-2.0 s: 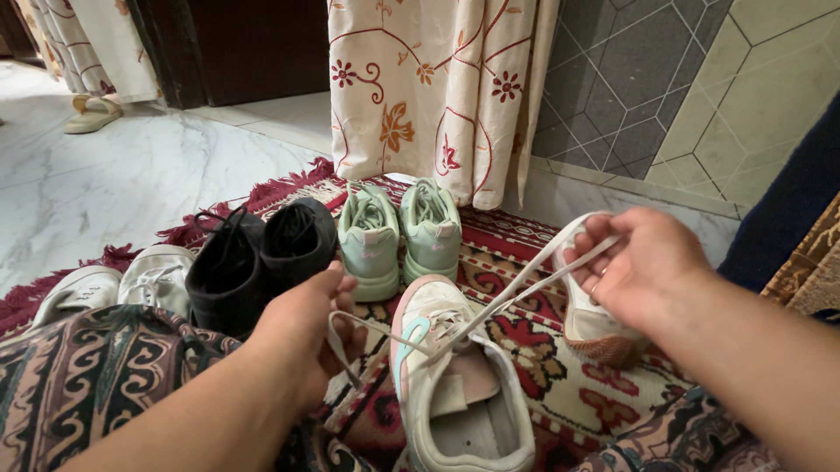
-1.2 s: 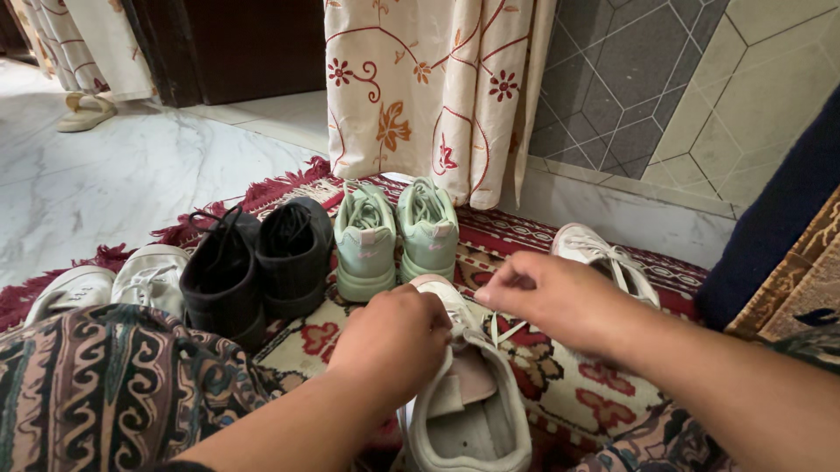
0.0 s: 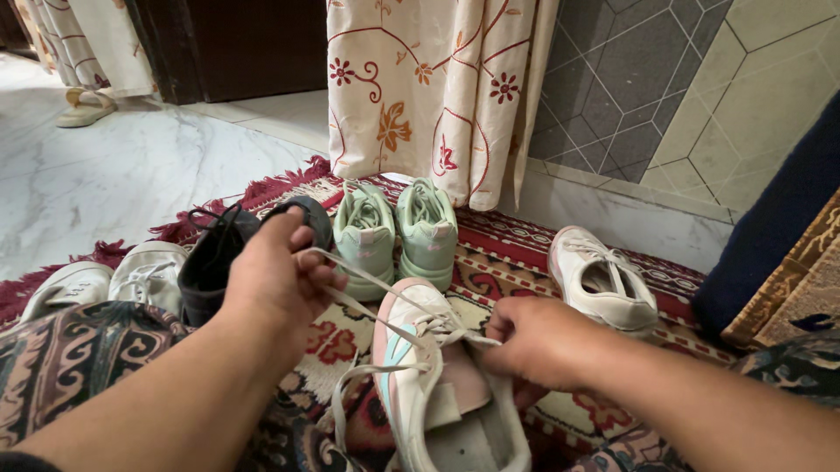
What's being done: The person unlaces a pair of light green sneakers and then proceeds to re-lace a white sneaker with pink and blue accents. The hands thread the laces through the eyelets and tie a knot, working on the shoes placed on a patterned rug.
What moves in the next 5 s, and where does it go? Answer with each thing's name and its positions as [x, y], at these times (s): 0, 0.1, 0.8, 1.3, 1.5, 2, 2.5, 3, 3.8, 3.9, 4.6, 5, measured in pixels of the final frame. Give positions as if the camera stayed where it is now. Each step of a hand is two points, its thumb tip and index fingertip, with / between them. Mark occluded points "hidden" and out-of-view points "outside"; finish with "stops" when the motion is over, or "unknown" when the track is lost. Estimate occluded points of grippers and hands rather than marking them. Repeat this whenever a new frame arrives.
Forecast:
white shoelace: [407, 325] [408, 325] [408, 328] [408, 338] [406, 340] [439, 333] [426, 333] [412, 334] [445, 334] stops
left hand: [295, 215]/[307, 237] [281, 212]/[293, 228] [278, 207]/[270, 206] [337, 270]/[313, 252] [363, 289]/[354, 288] [419, 349]/[401, 348] [392, 298]/[376, 308] [313, 264]/[301, 276] [451, 353]/[443, 309] [447, 353]/[440, 308] [459, 369]/[433, 323] [452, 367]/[434, 321]

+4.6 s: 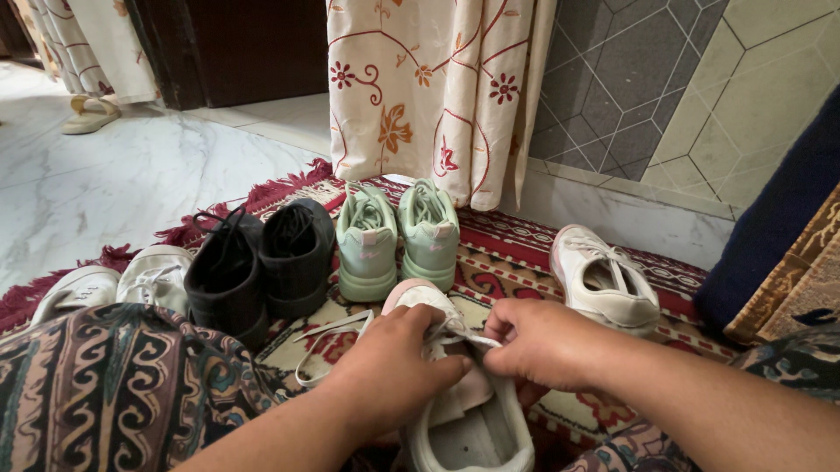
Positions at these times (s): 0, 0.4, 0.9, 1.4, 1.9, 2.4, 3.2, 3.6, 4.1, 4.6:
white shoelace: [446, 333] [446, 333] [446, 334] [446, 333] [446, 334] [446, 328] [437, 332] [431, 333] [420, 336] [439, 330]
left hand: [462, 369]/[436, 323] [454, 366]/[436, 322] [454, 368]/[437, 324] [452, 367]/[433, 324] [452, 366]/[436, 322] [454, 340]/[431, 322] [411, 347]/[399, 350] [398, 307]/[387, 315] [363, 292]/[326, 283] [445, 367]/[411, 308]

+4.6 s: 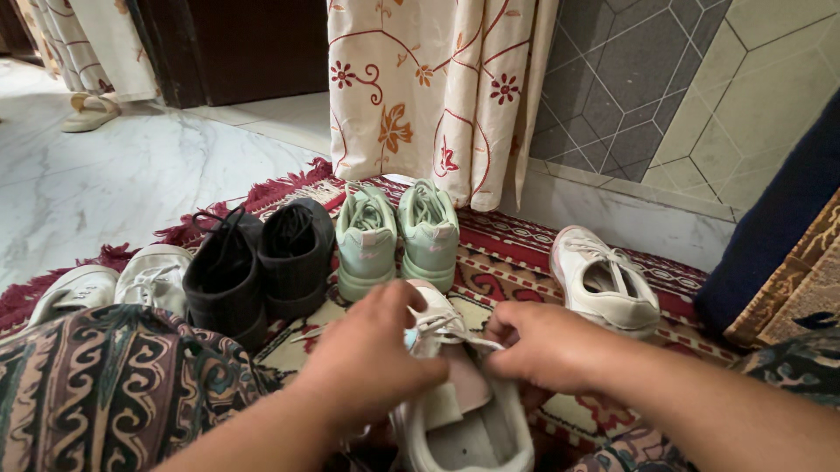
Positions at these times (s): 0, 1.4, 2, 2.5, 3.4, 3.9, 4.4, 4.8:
white shoelace: [438, 330] [427, 332] [425, 335] [445, 316] [433, 334] [465, 307] [433, 333] [422, 337]
left hand: [444, 368]/[411, 309] [428, 365]/[403, 344] [427, 367]/[403, 344] [422, 366]/[406, 351] [425, 369]/[410, 355] stops
right hand: [490, 366]/[491, 347] [444, 408]/[436, 356] [441, 390]/[425, 366] [471, 308]/[479, 298] [450, 316]/[444, 335] [538, 243]/[530, 260] [450, 341]/[450, 317] [435, 364]/[442, 348]

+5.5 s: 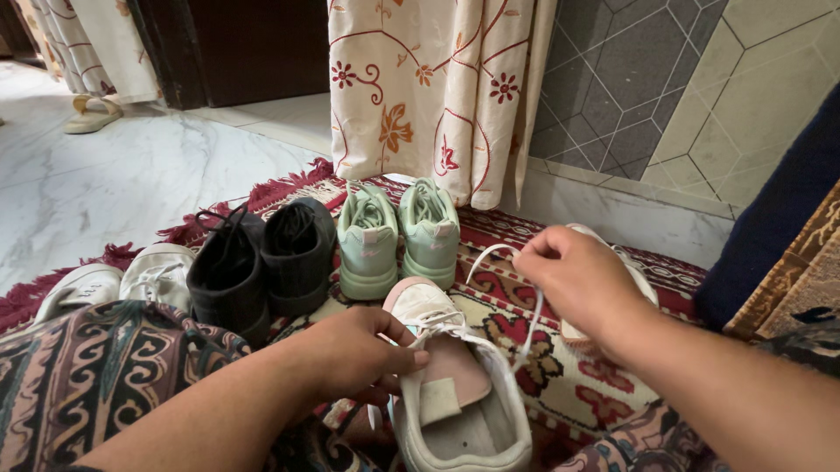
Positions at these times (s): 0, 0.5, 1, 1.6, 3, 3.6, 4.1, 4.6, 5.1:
white shoelace: [505, 282] [510, 281] [445, 330] [452, 330] [424, 315] [417, 332] [339, 332] [334, 331] [463, 334]
left hand: [424, 361]/[408, 357] [433, 363]/[410, 364] [431, 338]/[410, 326] [441, 337]/[438, 326] [418, 216]/[405, 221] [368, 316]/[343, 288] [451, 359]/[440, 329] [445, 367]/[456, 334] [461, 357]/[432, 338]
right hand: [518, 260]/[527, 266] [517, 274]/[520, 271] [489, 323]/[462, 321] [485, 321]/[491, 314] [472, 342]/[496, 336] [475, 336]/[483, 331] [481, 333]/[485, 330] stops

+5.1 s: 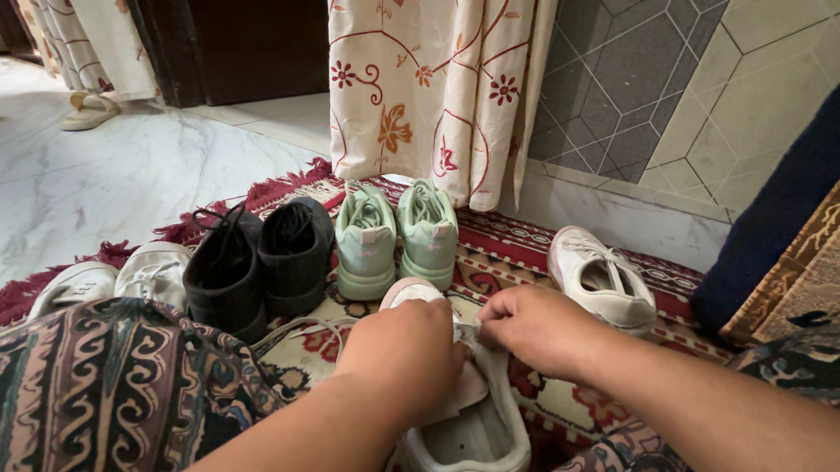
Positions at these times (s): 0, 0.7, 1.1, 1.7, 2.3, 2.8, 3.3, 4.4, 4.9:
white shoelace: [462, 333] [452, 321] [442, 322] [446, 318] [418, 317] [407, 324] [448, 321] [412, 309] [427, 330]
left hand: [460, 357]/[431, 337] [459, 296]/[448, 341] [457, 274]/[453, 319] [454, 283]/[459, 313] [382, 210]/[409, 229] [345, 237]/[364, 258] [426, 320]/[407, 305] [322, 246]/[316, 250] [389, 284]/[368, 285]

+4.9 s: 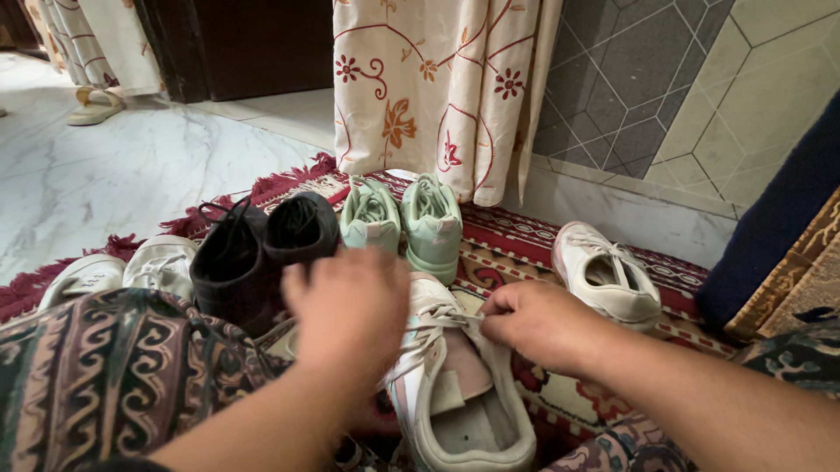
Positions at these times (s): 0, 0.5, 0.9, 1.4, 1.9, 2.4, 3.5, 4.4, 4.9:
white shoelace: [430, 323] [316, 335] [451, 315] [451, 314] [422, 327] [446, 317] [424, 321] [446, 344] [404, 324]
left hand: [393, 277]/[372, 277] [449, 319]/[440, 308] [444, 325]/[434, 319] [440, 317]/[422, 313] [371, 293]/[332, 281] [424, 338]/[410, 349] [386, 306]/[375, 318] [452, 342]/[457, 376] [404, 255]/[413, 334]
right hand: [478, 327]/[486, 326] [478, 328]/[487, 331] [478, 331]/[489, 332] [475, 332]/[485, 327] [477, 329]/[484, 327] [477, 329]/[482, 324] [451, 333]/[453, 318] [450, 324]/[452, 324] [472, 316]/[454, 309]

